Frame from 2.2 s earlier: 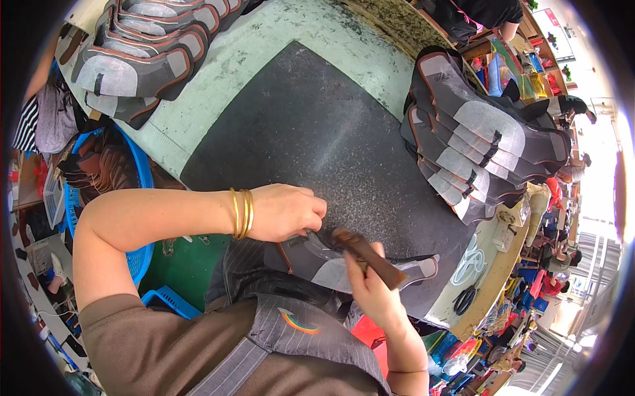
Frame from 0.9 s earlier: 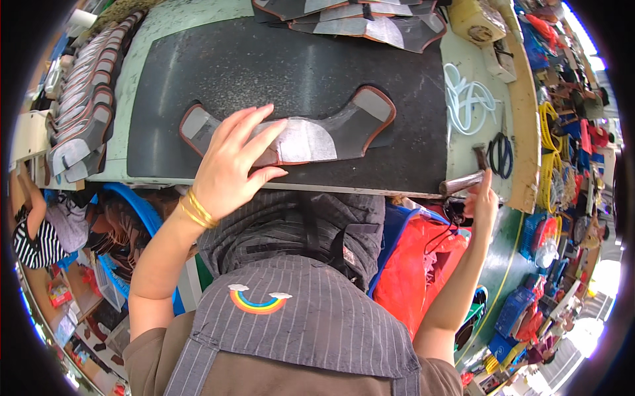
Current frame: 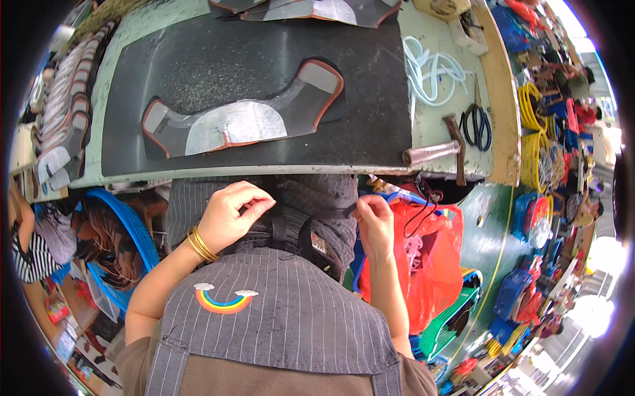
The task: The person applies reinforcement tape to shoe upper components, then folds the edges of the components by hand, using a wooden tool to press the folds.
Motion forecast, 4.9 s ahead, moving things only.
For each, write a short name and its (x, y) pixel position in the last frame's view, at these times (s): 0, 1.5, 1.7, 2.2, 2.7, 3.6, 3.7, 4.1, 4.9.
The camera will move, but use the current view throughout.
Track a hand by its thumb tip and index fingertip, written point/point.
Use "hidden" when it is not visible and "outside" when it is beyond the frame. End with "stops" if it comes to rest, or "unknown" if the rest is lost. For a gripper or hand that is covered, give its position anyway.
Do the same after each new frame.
gray shoe upper with black lining: (236, 126) (241, 136) (242, 136) (241, 137) (246, 137) (249, 124) (247, 102) (233, 97) (244, 123)
small black webbing strip: (339, 212) (254, 148) (248, 147) (246, 150) (253, 146) hidden hidden hidden hidden
pale blue reinforcement tape strip: hidden hidden hidden hidden hidden hidden hidden (435, 54) (445, 91)
left hand: (266, 203)/(267, 198) (252, 165)/(262, 164) (250, 159)/(259, 161) (244, 159)/(254, 157) (247, 157)/(257, 156) (219, 134)/(236, 104) (196, 98)/(214, 77) (215, 115)/(226, 92) (235, 180)/(225, 139)
right hand: (356, 203)/(357, 203) (257, 141)/(251, 116) (250, 138)/(243, 111) (249, 144)/(243, 120) (246, 140)/(258, 119) (421, 117)/(420, 114) (428, 109)/(428, 105) (427, 67)/(435, 67) (482, 113)/(478, 98)

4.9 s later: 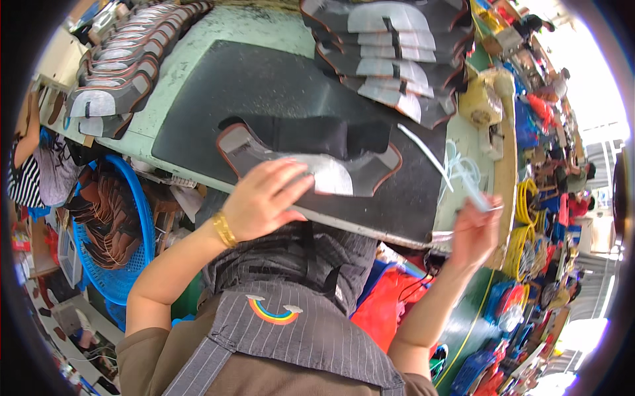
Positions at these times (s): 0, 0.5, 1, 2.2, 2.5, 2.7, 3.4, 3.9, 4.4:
gray shoe upper with black lining: (316, 170) (307, 168) (300, 193) (295, 207) (306, 195) (309, 203) (314, 203) (315, 208) (307, 209)
pale blue reinforcement tape strip: (476, 196) (406, 194) (356, 207) (309, 198) (311, 190) (319, 195) (317, 195) (316, 200) (309, 197)
left hand: (296, 217)/(309, 181) (312, 198)/(318, 183) (311, 238)/(323, 218) (278, 247)/(274, 199) (298, 234)/(292, 197) (282, 226)/(292, 198) (352, 256)/(341, 198) (368, 247)/(354, 199) (362, 237)/(350, 199)
right hand: (495, 215)/(495, 205) (401, 189)/(409, 181) (323, 181)/(324, 171) (315, 203)/(315, 194) (314, 196)/(316, 188) (330, 207)/(330, 197) (364, 192)/(368, 186) (372, 179)/(370, 172) (372, 170)/(374, 167)

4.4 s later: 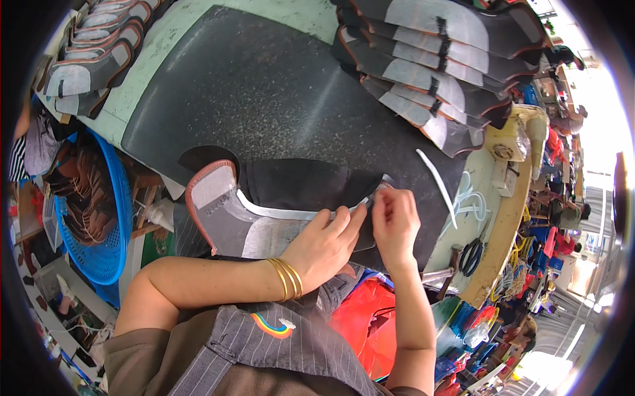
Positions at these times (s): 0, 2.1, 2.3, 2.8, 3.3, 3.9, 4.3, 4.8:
gray shoe upper with black lining: (293, 228) (283, 216) (301, 220) (278, 212) (281, 223) (290, 226) (281, 229) (285, 221)
left hand: (347, 267)/(343, 224) (258, 245)/(269, 231) (292, 256)/(301, 226) (324, 216)/(314, 217) (320, 250)/(335, 230) (327, 253)/(345, 225) (341, 257)/(362, 216) (269, 255)/(288, 246)
right hand: (375, 199)/(378, 195) (296, 257)/(287, 236) (309, 260)/(307, 241) (344, 237)/(346, 219) (374, 204)/(366, 201) (355, 204)/(361, 200) (369, 200)/(379, 199) (328, 253)/(339, 221)

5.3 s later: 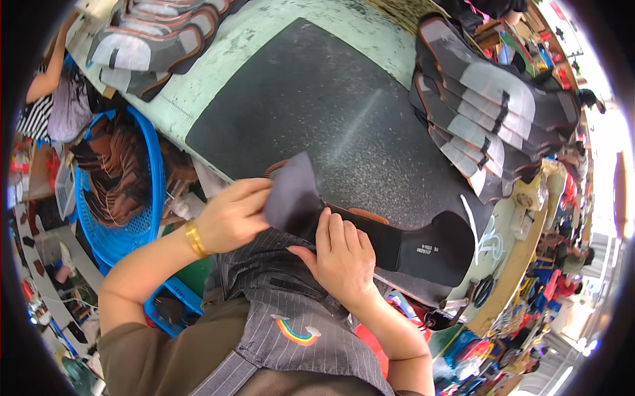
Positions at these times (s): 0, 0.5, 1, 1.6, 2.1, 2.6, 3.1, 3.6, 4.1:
gray shoe upper with black lining: (365, 236) (367, 241) (363, 243) (356, 237) (363, 236) (365, 245) (363, 241) (355, 233) (351, 234)
left hand: (264, 212)/(278, 204) (305, 183)/(304, 167) (315, 181)/(299, 184) (300, 185)/(293, 171) (304, 185)/(302, 180) (301, 183)/(298, 173) (292, 198)/(304, 181) (286, 250)/(317, 213) (332, 258)/(348, 248)
right hand: (295, 246)/(326, 211) (322, 237)/(317, 213) (300, 230)/(306, 194) (293, 232)/(300, 193) (296, 230)/(303, 194) (294, 241)/(303, 194) (294, 235)/(298, 183) (347, 267)/(343, 245) (462, 242)/(470, 231)

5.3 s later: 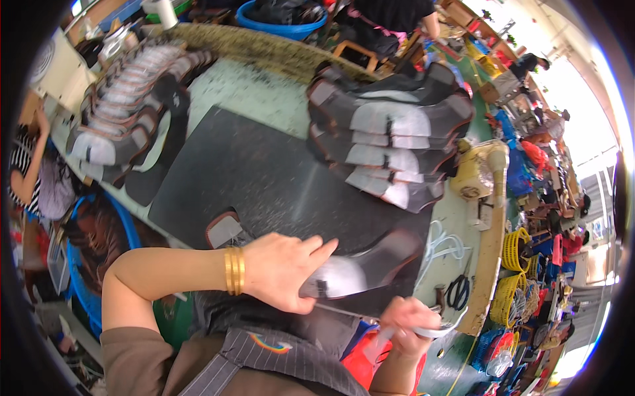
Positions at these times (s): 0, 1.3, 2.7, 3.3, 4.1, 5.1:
pale blue reinforcement tape strip: (432, 333) (294, 273) (296, 270) (293, 269) hidden hidden
gray shoe upper with black lining: (332, 274) (275, 274) (284, 282) (283, 281) (331, 246) (298, 271)
left hand: (301, 300)/(327, 247) (259, 288)/(262, 254) (331, 325)/(327, 273) (335, 319)/(325, 284) (301, 248)/(316, 240) (272, 267)/(271, 258)
right hand: (401, 332)/(401, 328) (288, 272)/(292, 267) (351, 270)/(354, 265) (352, 261)/(352, 256) (283, 289)/(262, 277) (315, 288)/(310, 261)

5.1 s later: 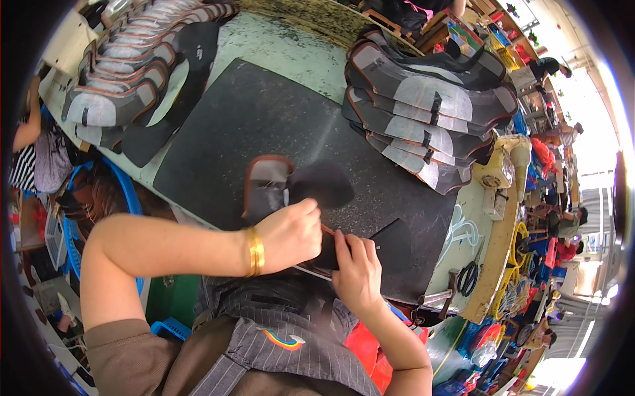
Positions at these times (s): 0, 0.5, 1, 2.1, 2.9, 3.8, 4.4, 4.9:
gray shoe upper with black lining: (325, 246) (311, 253) (315, 246) (322, 243) (329, 254) (326, 255) (317, 252) (318, 256)
left hand: (298, 241)/(297, 231) (290, 253)/(290, 243) (296, 260)/(294, 260) (344, 246)/(338, 245) (351, 278)/(366, 255) (351, 276)/(365, 253) (355, 280)/(374, 242) (294, 285)/(309, 269)
right hand: (341, 265)/(338, 235) (325, 271)/(323, 244) (317, 276)/(313, 258) (358, 262)/(362, 244) (379, 247)/(383, 237) (369, 237)/(369, 232) (383, 230)/(391, 227) (340, 286)/(348, 251)

